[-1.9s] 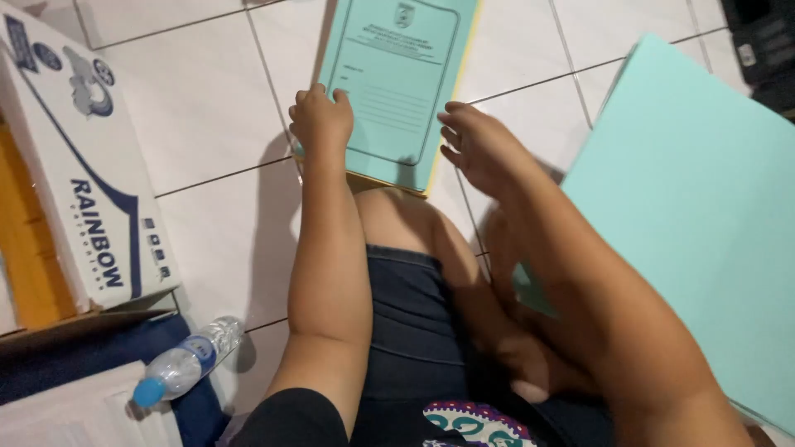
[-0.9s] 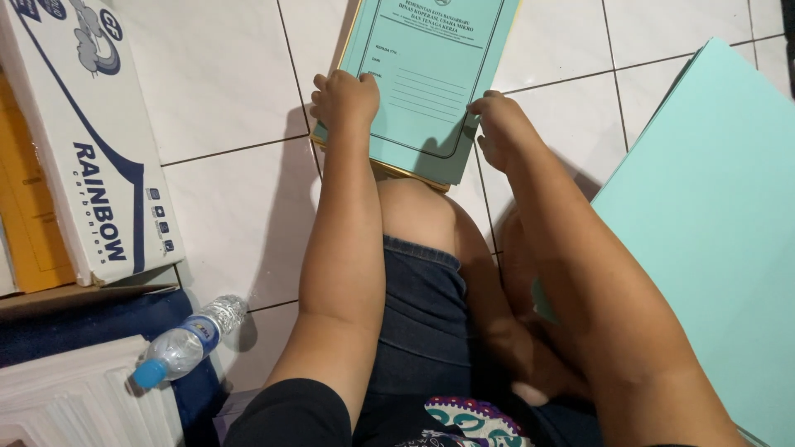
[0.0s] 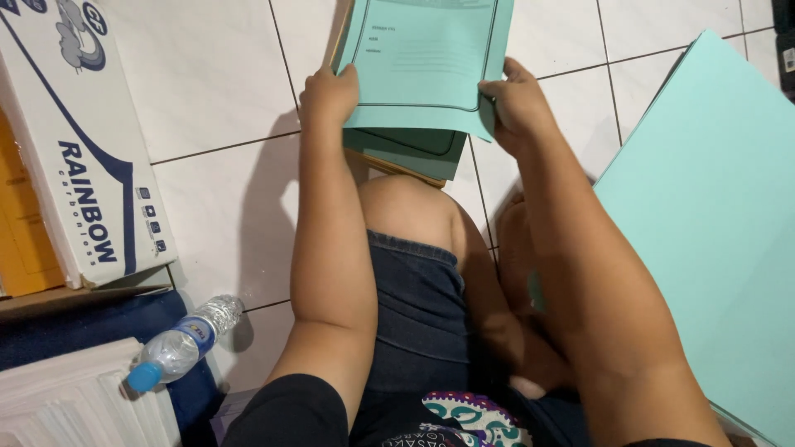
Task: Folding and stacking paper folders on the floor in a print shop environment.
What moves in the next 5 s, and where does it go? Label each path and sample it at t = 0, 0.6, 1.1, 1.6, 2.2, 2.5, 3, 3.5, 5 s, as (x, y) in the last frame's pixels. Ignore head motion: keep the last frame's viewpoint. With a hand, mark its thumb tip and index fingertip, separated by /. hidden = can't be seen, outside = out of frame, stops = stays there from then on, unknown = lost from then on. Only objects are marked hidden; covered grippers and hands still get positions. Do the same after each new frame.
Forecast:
green printed paper folder: (425, 52) (763, 151) outside outside outside outside outside outside (747, 263)
left hand: (347, 70)/(336, 79) (550, 173)/(588, 149) (730, 275)/(761, 253) (721, 338)/(768, 262) (711, 334)/(762, 263) (712, 333)/(760, 264) (742, 272)/(748, 253) outside (738, 264)/(760, 211)
right hand: (485, 87)/(484, 61) (794, 236)/outside outside outside outside outside (673, 316)/(665, 301) (690, 314)/(722, 274) outside

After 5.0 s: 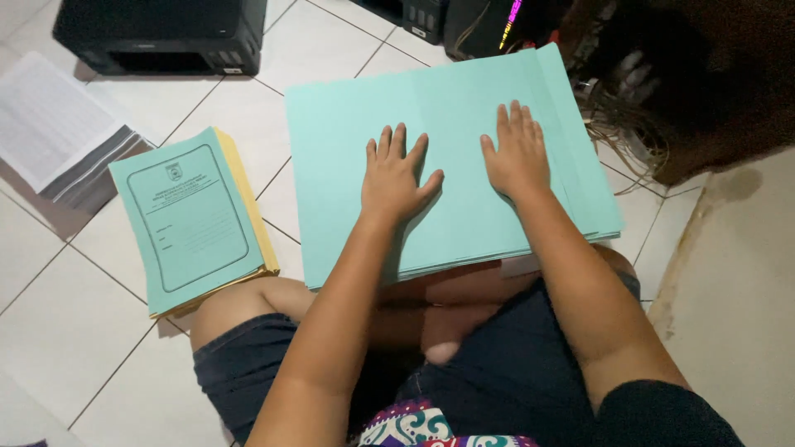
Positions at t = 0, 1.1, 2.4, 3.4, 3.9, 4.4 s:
green printed paper folder: (445, 168) (463, 171) (455, 162) stops
left hand: (437, 173)/(421, 136) (443, 177)/(433, 143) (442, 112)/(422, 84) (447, 206)/(434, 172) (416, 209)/(403, 170) (418, 205)/(397, 171)
right hand: (487, 138)/(506, 108) (533, 91)/(549, 60) (557, 177)/(577, 145) (540, 188)/(562, 153) (435, 174)/(434, 143) (411, 101)/(413, 69)

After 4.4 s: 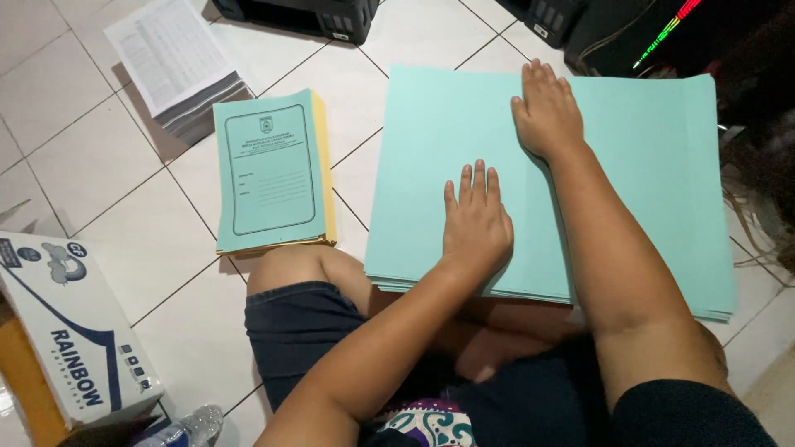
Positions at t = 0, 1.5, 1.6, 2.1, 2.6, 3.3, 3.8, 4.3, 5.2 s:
green printed paper folder: (268, 170) (268, 170) (265, 156) (270, 161) (272, 160) (273, 156) (271, 158) (228, 139) (588, 135)
left hand: (500, 211)/(487, 171) (236, 193)/(233, 186) (230, 208)/(225, 203) (231, 207)/(220, 211) (231, 208)/(223, 216) (228, 209)/(218, 214) (222, 210)/(210, 206) (121, 204)/(135, 206) (516, 226)/(537, 202)
right hand: (519, 100)/(531, 65) (291, 222)/(305, 188) (271, 199)/(294, 178) (284, 200)/(306, 176) (282, 200)/(299, 174) (292, 212)/(302, 185) (289, 205)/(302, 183) (269, 163)/(298, 138) (634, 214)/(637, 191)

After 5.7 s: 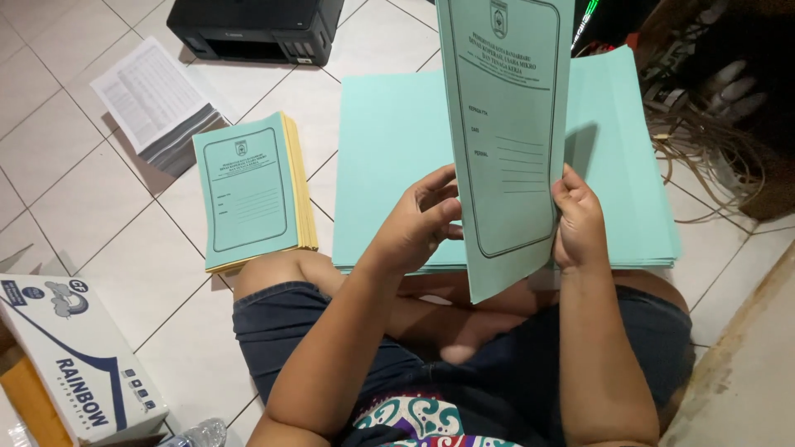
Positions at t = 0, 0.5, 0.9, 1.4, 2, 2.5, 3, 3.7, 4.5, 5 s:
green printed paper folder: (507, 124) (506, 125) (500, 139) (477, 150) (484, 85) (279, 161) (255, 175) (240, 181) stops
green printed paper folder: hidden hidden hidden hidden (502, 185) (498, 147) (471, 131) (495, 127) (538, 140) (533, 141)
left hand: (453, 202)/(474, 166) (453, 199)/(474, 169) (424, 184)/(420, 161) (429, 178)/(418, 176) (433, 182)/(448, 175) (220, 227)/(187, 200) (196, 230)/(192, 220) (407, 167)/(404, 147) (478, 190)/(464, 147) (476, 193)/(465, 149)
right hand: (562, 181)/(554, 159) (557, 185)/(546, 162) (568, 178)/(579, 151) (542, 182)/(564, 154) (540, 199)/(558, 167) (593, 195)/(595, 178) (567, 185)/(559, 196) (581, 186)/(583, 157) (616, 195)/(621, 167) (606, 192)/(613, 170)

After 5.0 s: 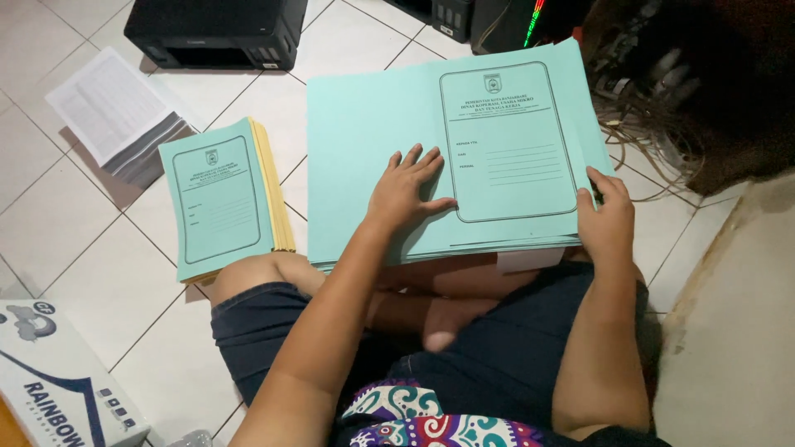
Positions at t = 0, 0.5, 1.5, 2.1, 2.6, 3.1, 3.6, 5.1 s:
green printed paper folder: (509, 145) (517, 122) (449, 151) (456, 153) (453, 157) (449, 146) (439, 142) (439, 142)
left hand: (457, 200)/(443, 156) (443, 179)/(452, 154) (432, 146)/(437, 119) (416, 140)/(413, 113) (444, 149)/(448, 128) (442, 145)/(446, 124) (442, 137)/(435, 112) (432, 137)/(419, 110)
right hand: (584, 191)/(588, 168) (533, 162)/(527, 151) (442, 185)/(442, 152) (421, 86)/(425, 63) (480, 168)/(502, 136) (562, 154)/(595, 137) (537, 132)/(554, 102) (528, 66)/(546, 36)

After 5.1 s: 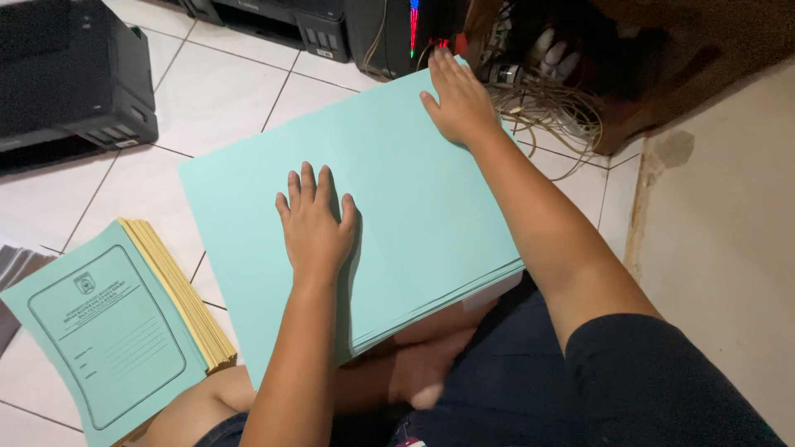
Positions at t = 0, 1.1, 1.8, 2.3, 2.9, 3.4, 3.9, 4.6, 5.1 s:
green printed paper folder: (354, 211) (391, 200) (390, 212) stops
left hand: (346, 199)/(322, 171) (336, 109)/(315, 118) (398, 237)/(370, 198) (412, 256)/(384, 216) (395, 245)/(381, 210) (380, 219)/(377, 188) (355, 128)/(331, 114) (347, 234)/(340, 198) (381, 237)/(354, 196)
right hand: (425, 92)/(434, 55) (451, 307)/(426, 235) (460, 200)/(476, 154) (429, 132)/(442, 97) (422, 107)/(441, 77) (431, 122)/(458, 91) (432, 124)/(459, 94) (378, 215)/(374, 170) (469, 219)/(487, 176)

